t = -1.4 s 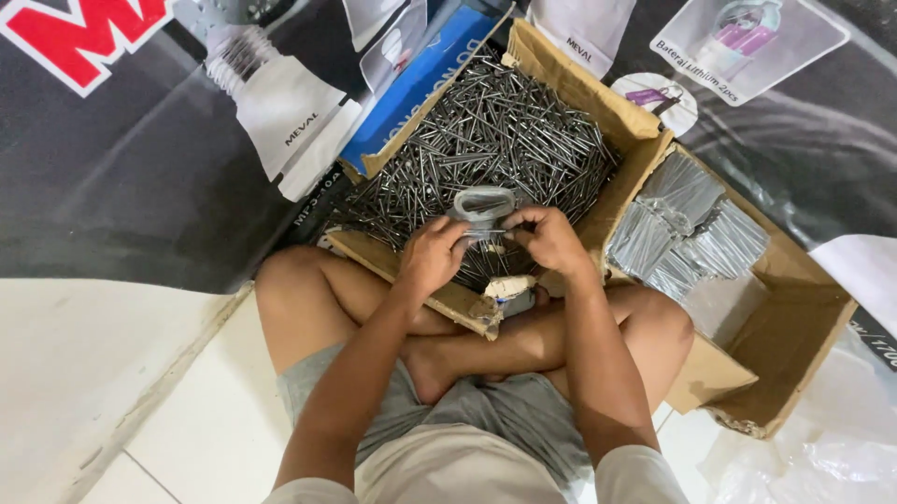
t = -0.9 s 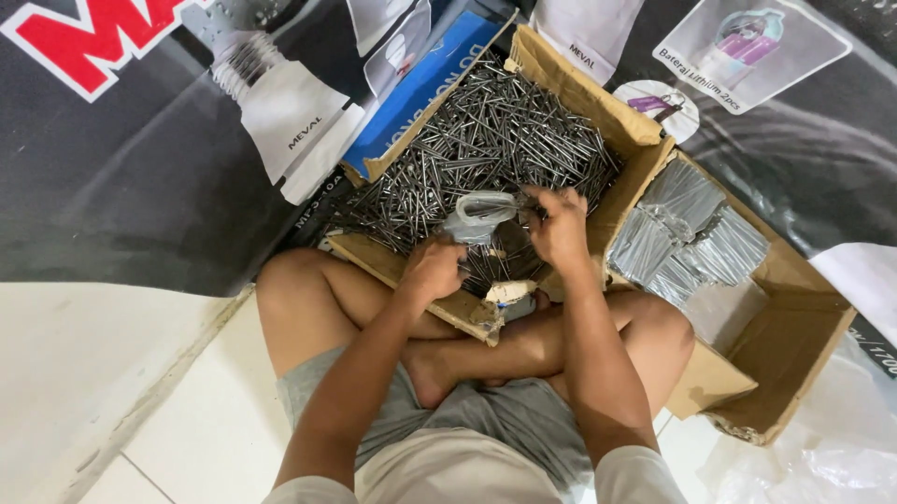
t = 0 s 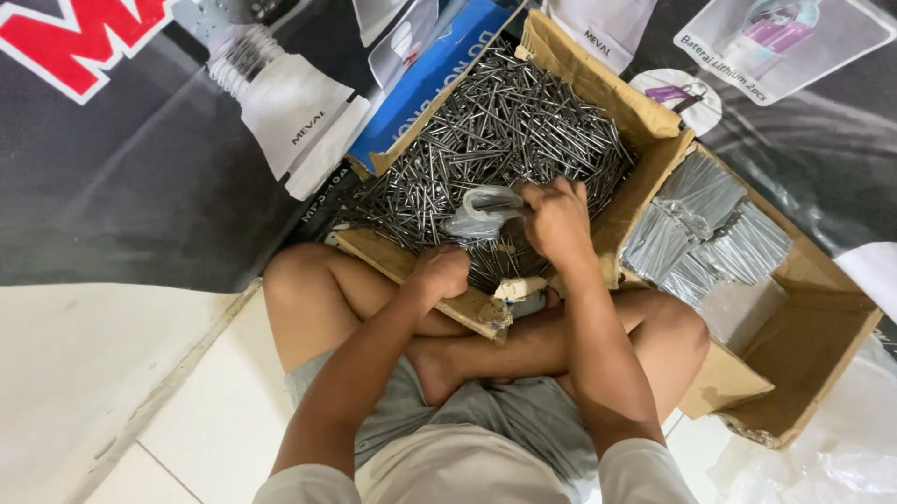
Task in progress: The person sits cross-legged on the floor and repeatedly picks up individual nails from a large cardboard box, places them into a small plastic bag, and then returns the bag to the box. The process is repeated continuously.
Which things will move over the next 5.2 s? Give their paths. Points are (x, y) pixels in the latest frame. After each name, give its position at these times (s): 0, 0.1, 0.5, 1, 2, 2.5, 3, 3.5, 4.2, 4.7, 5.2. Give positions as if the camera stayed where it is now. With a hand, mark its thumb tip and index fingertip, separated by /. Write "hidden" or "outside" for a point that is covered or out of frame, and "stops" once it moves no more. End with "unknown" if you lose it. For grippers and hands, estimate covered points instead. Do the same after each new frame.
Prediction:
small bunch of steel nails: hidden hidden hidden hidden hidden (483, 255) (498, 243) (503, 239) (534, 200) (510, 203) (507, 202)
left hand: (463, 277)/(457, 276) (464, 275)/(461, 273) (475, 249)/(483, 219) (470, 240)/(473, 234) (463, 279)/(473, 260) (466, 273)/(476, 251) (480, 244)/(480, 239) (484, 245)/(483, 242) (466, 280)/(464, 271) (466, 274)/(461, 272) (475, 239)/(468, 219)
right hand: (524, 216)/(517, 203) (522, 212)/(510, 194) (523, 223)/(512, 206) (501, 222)/(506, 213) (491, 279)/(492, 275) (486, 275)/(487, 268) (523, 257)/(514, 245) (527, 250)/(520, 241) (553, 207)/(552, 201) (534, 205)/(530, 199) (529, 204)/(526, 198)

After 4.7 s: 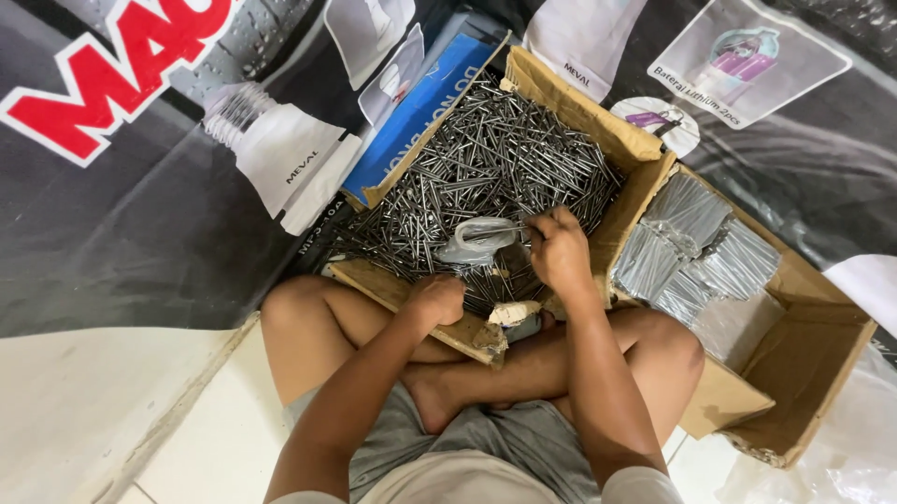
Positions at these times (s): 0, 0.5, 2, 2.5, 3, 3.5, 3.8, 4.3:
small bunch of steel nails: hidden hidden (477, 265) (506, 240) (497, 237) hidden hidden hidden
left hand: (462, 301)/(457, 299) (467, 268)/(460, 249) (472, 260)/(468, 259) (469, 263)/(464, 245) (465, 263)/(467, 243) (456, 260)/(457, 231) (458, 291)/(461, 277) (456, 304)/(450, 293)
right hand: (524, 232)/(520, 226) (518, 232)/(515, 226) (488, 276)/(481, 265) (528, 257)/(519, 240) (523, 246)/(522, 238) (506, 253)/(496, 232) (511, 277)/(510, 269) (483, 316)/(483, 306)

